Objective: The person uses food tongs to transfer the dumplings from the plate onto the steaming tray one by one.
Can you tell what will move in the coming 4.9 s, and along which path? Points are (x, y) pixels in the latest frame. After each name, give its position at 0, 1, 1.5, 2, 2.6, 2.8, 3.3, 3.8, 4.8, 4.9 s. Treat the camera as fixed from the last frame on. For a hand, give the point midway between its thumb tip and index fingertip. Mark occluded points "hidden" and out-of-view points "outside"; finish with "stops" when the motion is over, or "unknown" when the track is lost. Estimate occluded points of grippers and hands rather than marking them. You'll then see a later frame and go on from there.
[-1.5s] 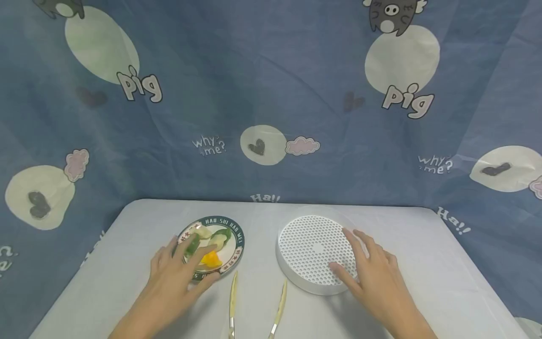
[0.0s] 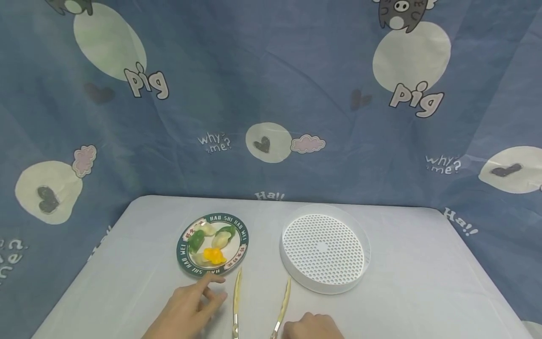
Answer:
metal food tongs with yellow tips: (235, 324) (235, 324) (235, 324) (242, 330) (267, 332) (273, 331) (274, 331) (278, 330) (285, 327) (283, 326)
left hand: (221, 287) (207, 281) (196, 277) (185, 269) stops
right hand: outside outside outside (277, 338) (294, 317) (294, 314) (288, 324) (289, 316) stops

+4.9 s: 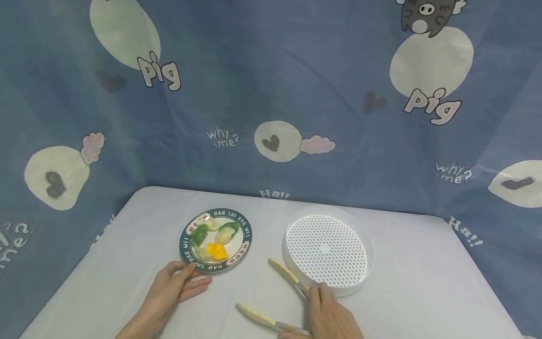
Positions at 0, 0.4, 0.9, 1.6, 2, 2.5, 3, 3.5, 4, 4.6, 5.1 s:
metal food tongs with yellow tips: (284, 327) (284, 325) (274, 309) (254, 287) (251, 281) (248, 274) (241, 273) (240, 269) (243, 263) (247, 262) (254, 262)
yellow-orange dumpling: (217, 251) (217, 251) (217, 251) (217, 251) (217, 251) (217, 251) (217, 251) (217, 250) (220, 246) (224, 243) (231, 242)
right hand: (287, 317) (286, 312) (278, 295) (260, 279) (257, 274) (253, 270) (246, 269) (243, 268) (244, 268) (249, 268) (257, 268)

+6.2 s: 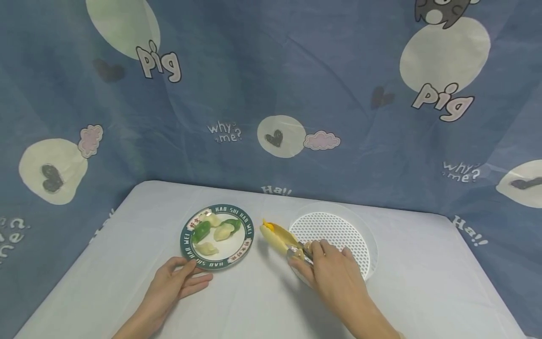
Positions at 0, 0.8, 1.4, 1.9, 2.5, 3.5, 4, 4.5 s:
metal food tongs with yellow tips: (292, 251) (314, 251) (319, 254) (318, 255) (315, 252) (271, 263) (252, 265) (238, 266)
yellow-orange dumpling: (269, 227) (291, 224) (299, 229) (295, 244) stops
right hand: (293, 255) (312, 255) (320, 261) (319, 260) (316, 255) (277, 263) (256, 262) (244, 265)

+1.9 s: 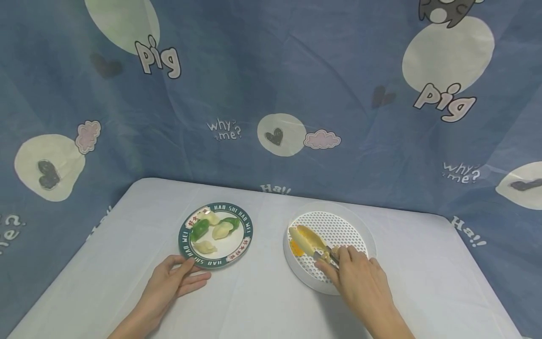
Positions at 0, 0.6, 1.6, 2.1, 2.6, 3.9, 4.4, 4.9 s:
metal food tongs with yellow tips: (318, 254) (315, 252) (270, 262) (251, 264) (236, 265) (228, 262) stops
right hand: (318, 259) (315, 255) (276, 262) (255, 261) (242, 265) (231, 255) stops

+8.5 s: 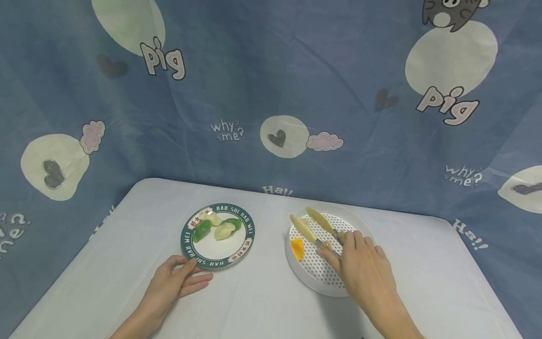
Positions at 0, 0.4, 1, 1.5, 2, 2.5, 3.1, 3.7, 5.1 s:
metal food tongs with yellow tips: (319, 243) (313, 246) (293, 247) (267, 253) (248, 258) (242, 255) (236, 259) (231, 257) (233, 251)
right hand: (323, 247) (318, 249) (298, 250) (274, 253) (256, 256) (250, 254) (243, 255) (237, 251) (237, 254)

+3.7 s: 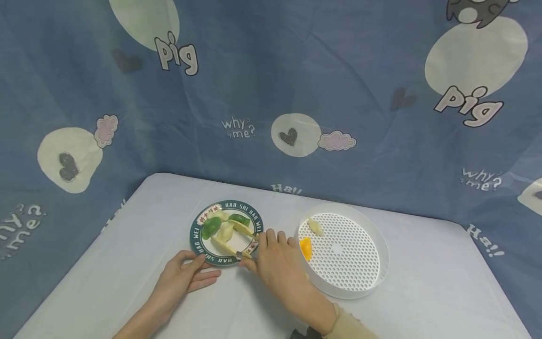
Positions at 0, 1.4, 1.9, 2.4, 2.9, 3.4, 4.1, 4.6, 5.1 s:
metal food tongs with yellow tips: (240, 255) (242, 249) (238, 255) (245, 251) (266, 244) (293, 235) (332, 237) (331, 239) (313, 243)
cream-white dumpling: (225, 233) (225, 229) (220, 235) (227, 233) (247, 225) (273, 216) (311, 218) (309, 229) (309, 229)
right hand: (246, 249) (245, 252) (242, 256) (250, 253) (269, 247) (296, 240) (333, 242) (335, 243) (318, 244)

